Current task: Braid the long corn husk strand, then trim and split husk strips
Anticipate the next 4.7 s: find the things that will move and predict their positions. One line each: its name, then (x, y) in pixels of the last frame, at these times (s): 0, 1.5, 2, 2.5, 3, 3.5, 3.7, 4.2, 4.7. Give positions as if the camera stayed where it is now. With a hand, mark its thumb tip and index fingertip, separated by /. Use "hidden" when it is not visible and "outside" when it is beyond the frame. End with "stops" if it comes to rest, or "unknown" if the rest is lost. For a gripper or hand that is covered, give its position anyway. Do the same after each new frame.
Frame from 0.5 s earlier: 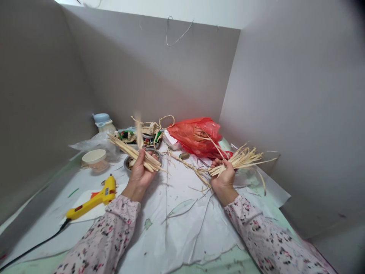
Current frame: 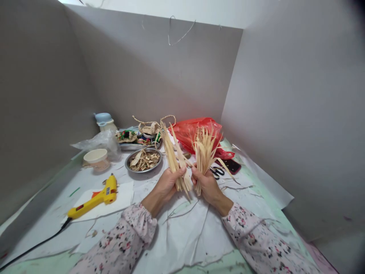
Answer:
bundle of wide corn husk strips: (176, 164) (148, 150) (177, 163) (174, 162) (134, 150) (175, 162) (177, 163) (181, 165) (181, 165)
bundle of thin corn husk strips: (204, 159) (224, 156) (198, 161) (207, 159) (204, 159) (201, 159) (198, 162) stops
left hand: (189, 170)/(190, 168) (154, 148)/(152, 151) (189, 170)/(186, 175) (182, 166)/(181, 171) (141, 146)/(141, 147) (187, 170)/(184, 173) (190, 172)/(189, 176) stops
right hand: (194, 169)/(193, 170) (214, 160)/(213, 164) (188, 175)/(188, 180) (199, 167)/(200, 172) unknown

